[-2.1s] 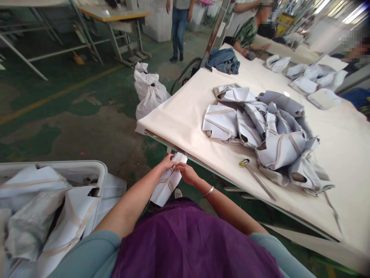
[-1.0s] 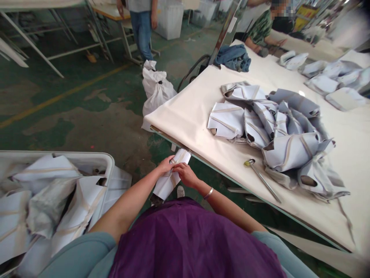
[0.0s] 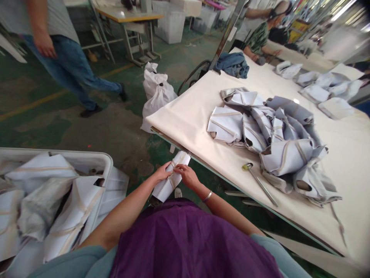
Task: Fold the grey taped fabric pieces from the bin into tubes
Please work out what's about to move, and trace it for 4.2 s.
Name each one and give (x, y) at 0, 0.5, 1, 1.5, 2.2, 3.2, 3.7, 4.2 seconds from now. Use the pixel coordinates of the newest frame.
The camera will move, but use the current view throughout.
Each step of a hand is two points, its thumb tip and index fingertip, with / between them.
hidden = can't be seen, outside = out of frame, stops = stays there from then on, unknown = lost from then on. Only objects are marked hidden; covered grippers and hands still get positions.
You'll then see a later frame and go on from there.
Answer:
grey taped fabric piece: (171, 177) (170, 177) (171, 176) (172, 175) (168, 182) (167, 180) (170, 182) (161, 206)
left hand: (174, 172)/(172, 161) (170, 179)/(173, 166) (172, 181)/(170, 168) unknown
right hand: (182, 173)/(174, 169) (176, 180)/(169, 178) (179, 186)/(170, 180) (177, 187)/(169, 181) (167, 156)/(166, 152) (173, 153)/(172, 152) (168, 168)/(172, 167) (153, 196)/(159, 194)

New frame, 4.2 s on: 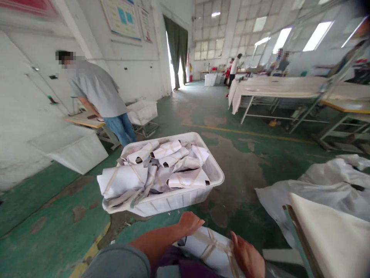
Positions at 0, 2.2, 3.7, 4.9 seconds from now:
grey taped fabric piece: (211, 250) (196, 158) stops
grey taped fabric piece: hidden outside (221, 241) (281, 269)
left hand: (205, 222)/(200, 225) (327, 223)/(314, 209) unknown

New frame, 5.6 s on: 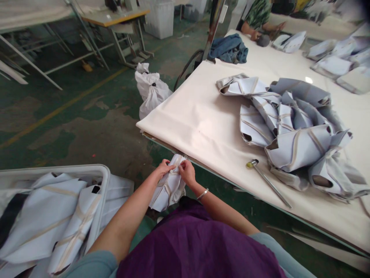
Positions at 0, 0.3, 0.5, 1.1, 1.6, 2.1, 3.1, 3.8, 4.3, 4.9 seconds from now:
grey taped fabric piece: (168, 185) (168, 187) (168, 188) (166, 186) (166, 187) (166, 188) (165, 188) (167, 189) (162, 201) (161, 203)
left hand: (175, 167)/(170, 163) (176, 166)/(171, 164) (175, 167)/(171, 165) (171, 175)/(169, 165) (169, 175)/(170, 166) (168, 183)/(167, 171) (167, 183)/(168, 173) (158, 201)/(157, 185) (157, 209)/(159, 198) (154, 211)/(158, 202)
right hand: (180, 168)/(179, 166) (176, 174)/(171, 172) (175, 177)/(169, 177) (179, 180)/(169, 179) (171, 185)/(163, 184) (175, 186)/(166, 186) (173, 192)/(163, 192) (175, 193)/(163, 194) (159, 214)/(150, 213) (157, 216)/(150, 219)

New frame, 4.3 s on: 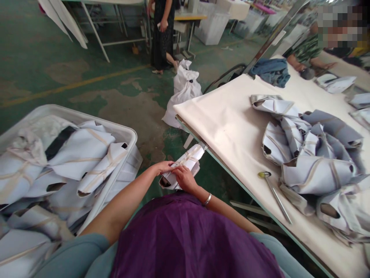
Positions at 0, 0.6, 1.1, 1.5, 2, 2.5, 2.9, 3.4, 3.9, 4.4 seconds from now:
left hand: (177, 171)/(179, 166) (176, 171)/(178, 167) (175, 163)/(177, 160) (175, 169)/(176, 162) (172, 174)/(175, 165) (172, 171)/(173, 165) (174, 171)/(172, 166) (184, 151)/(182, 149) (171, 162)/(170, 164) (171, 162)/(170, 166)
right hand: (178, 175)/(172, 171) (175, 176)/(169, 176) (172, 174)/(170, 171) (174, 171)/(172, 170) (175, 175)/(171, 173) (180, 182)/(172, 177) (178, 151)/(176, 145) (188, 142)/(189, 145) (189, 142)/(188, 144) (182, 146)/(183, 146)

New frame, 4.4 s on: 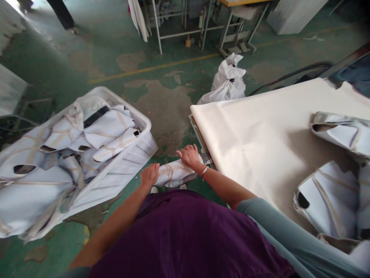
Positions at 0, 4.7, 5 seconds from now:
grey taped fabric piece: (342, 131) (291, 110) (225, 153)
right hand: (174, 155)/(178, 155) (293, 133)/(295, 134) (241, 157)/(242, 158)

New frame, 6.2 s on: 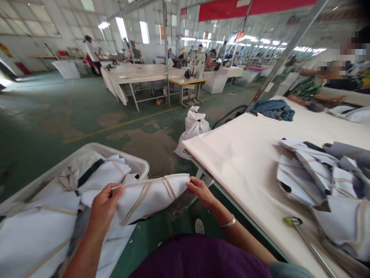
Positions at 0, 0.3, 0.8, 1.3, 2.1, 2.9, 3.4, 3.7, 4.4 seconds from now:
grey taped fabric piece: (151, 196) (135, 221) (135, 233) (158, 227) (192, 194) stops
left hand: (124, 188)/(123, 188) (102, 236)/(99, 237) (111, 234)/(108, 235) (135, 237)/(135, 233) (182, 189)/(181, 186) (205, 179)/(201, 179) (204, 180)/(199, 176) (204, 180)/(201, 179) (203, 180)/(201, 180)
right hand: (186, 183)/(184, 187) (162, 220)/(161, 219) (164, 213)/(164, 213) (185, 203)/(184, 204) unknown

